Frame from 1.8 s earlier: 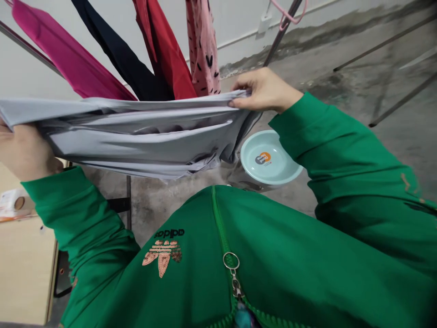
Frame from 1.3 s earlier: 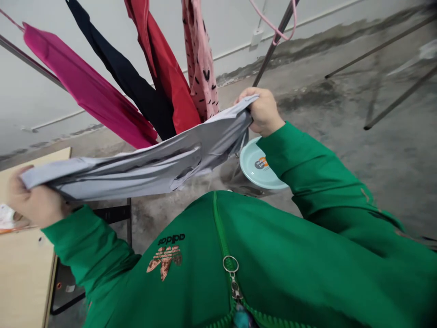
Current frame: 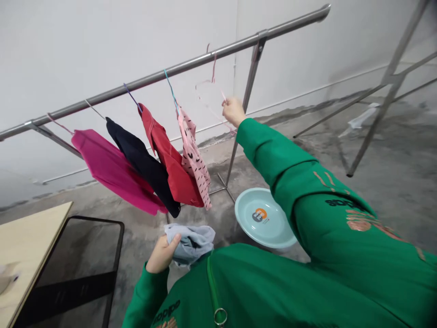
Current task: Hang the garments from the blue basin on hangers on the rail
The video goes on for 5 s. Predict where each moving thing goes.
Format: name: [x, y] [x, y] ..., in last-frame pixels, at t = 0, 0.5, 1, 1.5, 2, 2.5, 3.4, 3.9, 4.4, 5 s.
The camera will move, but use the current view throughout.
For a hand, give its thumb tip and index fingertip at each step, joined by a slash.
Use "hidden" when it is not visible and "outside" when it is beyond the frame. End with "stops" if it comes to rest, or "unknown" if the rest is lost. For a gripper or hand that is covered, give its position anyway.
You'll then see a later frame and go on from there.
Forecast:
light grey garment: [191, 243] [170, 233] [168, 226] [170, 230] [123, 242] [122, 257] [165, 218] [148, 222] [155, 224] [168, 214]
pink wire hanger: [214, 98] [264, 173] [205, 223] [187, 209] [157, 195] [117, 231] [147, 203] [128, 212] [134, 210] [139, 192]
left hand: [184, 233]/[188, 236] [154, 217]/[159, 219] [159, 212]/[166, 214] [165, 207]/[166, 203] [92, 221]/[98, 204] [56, 260]/[65, 239] [112, 222]/[115, 205] [97, 231]/[98, 216] [110, 221]/[115, 212] [115, 236]/[122, 228]
right hand: [223, 104]/[220, 108] [273, 167]/[272, 165] [205, 222]/[207, 227] [182, 204]/[183, 200] [190, 236]/[189, 225] [191, 199]/[194, 203] [201, 180]/[195, 179] [205, 182]/[204, 174] [189, 186]/[196, 190] [197, 167]/[206, 169]

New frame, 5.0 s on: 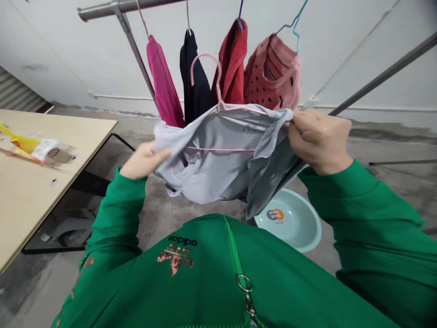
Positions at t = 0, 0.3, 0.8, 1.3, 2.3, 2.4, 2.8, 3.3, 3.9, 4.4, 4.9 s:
light grey garment: [225, 159] [241, 149] [236, 153] [236, 167] [220, 155] [219, 155] [224, 163] [238, 185] [238, 188] [229, 168] [242, 162]
pink wire hanger: [222, 118] [253, 115] [238, 120] [245, 145] [210, 127] [213, 129] [229, 139] [267, 185] [240, 167] [242, 155] [240, 151]
left hand: [174, 154]/[175, 152] [168, 147]/[171, 137] [180, 136]/[183, 141] [189, 150]/[193, 152] [172, 144]/[174, 143] [173, 145]/[174, 141] [181, 148]/[185, 148] [198, 175]/[203, 173] [190, 171]/[189, 167] [193, 163]/[193, 162] [191, 153]/[194, 153]
right hand: [288, 123]/[292, 132] [312, 131]/[319, 140] [300, 130]/[287, 128] [290, 113]/[291, 115] [287, 133]/[277, 133] [285, 131]/[274, 134] [269, 131]/[265, 137] [244, 153]/[251, 152] [264, 139]/[277, 142] [273, 163]/[273, 159] [299, 130]/[301, 125]

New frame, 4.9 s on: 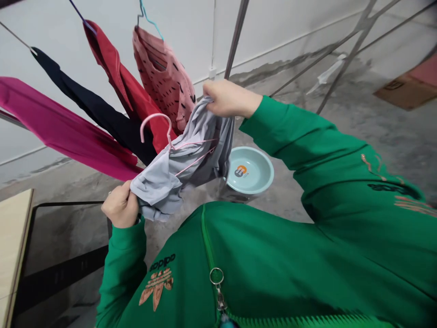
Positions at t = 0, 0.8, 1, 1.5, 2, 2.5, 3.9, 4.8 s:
light grey garment: [184, 162] [167, 172] [166, 171] [170, 173] [180, 176] [176, 164] [169, 163] [166, 167]
pink wire hanger: [178, 153] [156, 144] [156, 146] [152, 154] [175, 136] [185, 127] [153, 130] [141, 141]
left hand: [133, 185]/[136, 182] [124, 182]/[128, 179] [119, 185]/[122, 181] [116, 190]/[119, 184] [110, 187]/[114, 177] unknown
right hand: [207, 112]/[205, 107] [207, 176]/[200, 174] [217, 127]/[208, 127] [203, 137]/[211, 140] [205, 129]/[198, 132] [213, 126]/[204, 126] [185, 126]/[192, 123] [211, 144]/[212, 141]

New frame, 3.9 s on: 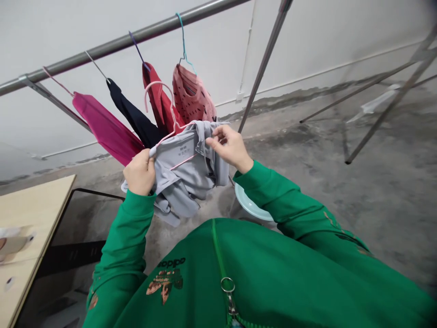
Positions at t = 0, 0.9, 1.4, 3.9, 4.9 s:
light grey garment: [184, 169] [181, 172] [180, 172] [216, 196] [273, 190]
pink wire hanger: [176, 139] [165, 147] [153, 152] [211, 180] [266, 122]
left hand: [152, 156]/[154, 154] [138, 164]/[142, 160] [127, 168]/[132, 164] [163, 180]/[172, 173] [184, 129]/[183, 104]
right hand: [203, 139]/[210, 138] [224, 158]/[227, 155] [238, 140]/[238, 147] unknown

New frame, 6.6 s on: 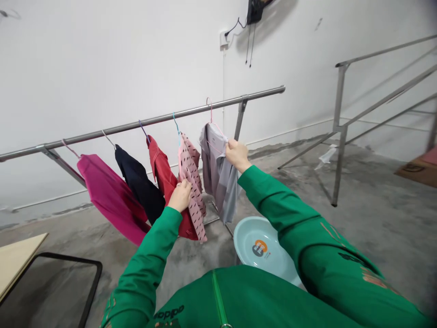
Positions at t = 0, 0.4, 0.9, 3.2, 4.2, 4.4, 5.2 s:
light grey garment: [218, 170] [221, 174] [217, 175] [211, 164] [211, 164] [211, 164] [215, 153]
magenta shirt on a hanger: [113, 196] [113, 196] [113, 196] [113, 196] [139, 183] [142, 181] [181, 176]
dark navy shirt on a hanger: [140, 182] [140, 182] [140, 182] [140, 182] [145, 173] [146, 172] [188, 171]
red shirt on a hanger: [165, 178] [165, 178] [165, 178] [165, 178] [165, 178] [165, 178] [194, 170]
pink patterned shirt on a hanger: [192, 180] [192, 180] [191, 177] [190, 175] [186, 171] [187, 169] [203, 169]
left hand: [191, 191]/[192, 187] [194, 192]/[195, 187] [196, 195]/[198, 186] [152, 256]/[150, 256] unknown
right hand: [228, 145]/[227, 148] [228, 150]/[227, 152] [220, 158]/[221, 154] [231, 266]/[235, 270] [176, 180]/[184, 167] [180, 176]/[183, 172] [217, 149]/[224, 141]

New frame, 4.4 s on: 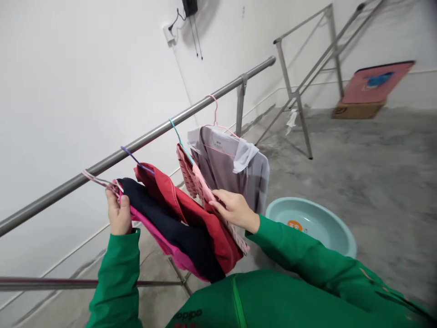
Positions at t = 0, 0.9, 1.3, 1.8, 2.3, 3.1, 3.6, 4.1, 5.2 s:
light grey garment: [232, 166] [230, 154] [232, 143] [238, 141] [231, 147] [259, 164] [287, 163] [396, 159] [323, 212]
pink wire hanger: [216, 128] [214, 124] [217, 123] [215, 124] [207, 127] [224, 141] [202, 152] stops
magenta shirt on a hanger: [160, 239] [213, 201] [219, 182] [215, 179] stops
dark navy shirt on a hanger: [174, 228] [224, 198] [237, 175] [264, 165] stops
red shirt on a hanger: [191, 214] [229, 187] [245, 169] [268, 165] stops
pink patterned shirt on a hanger: [201, 187] [219, 180] [247, 180] [232, 166] stops
left hand: [125, 194]/[111, 182] [183, 146]/[164, 139] [194, 155]/[172, 146] [239, 205]/[238, 202] [263, 181]/[254, 182] [248, 125]/[244, 124] [287, 186]/[283, 170] [320, 171]/[324, 174] [299, 239]/[292, 242]
right hand: [210, 203]/[208, 195] [239, 149]/[240, 136] [253, 151]/[249, 140] [262, 146]/[250, 144] [246, 148]/[246, 150] [277, 146]/[276, 142] [291, 134]/[289, 143] outside [333, 218]/[338, 217]

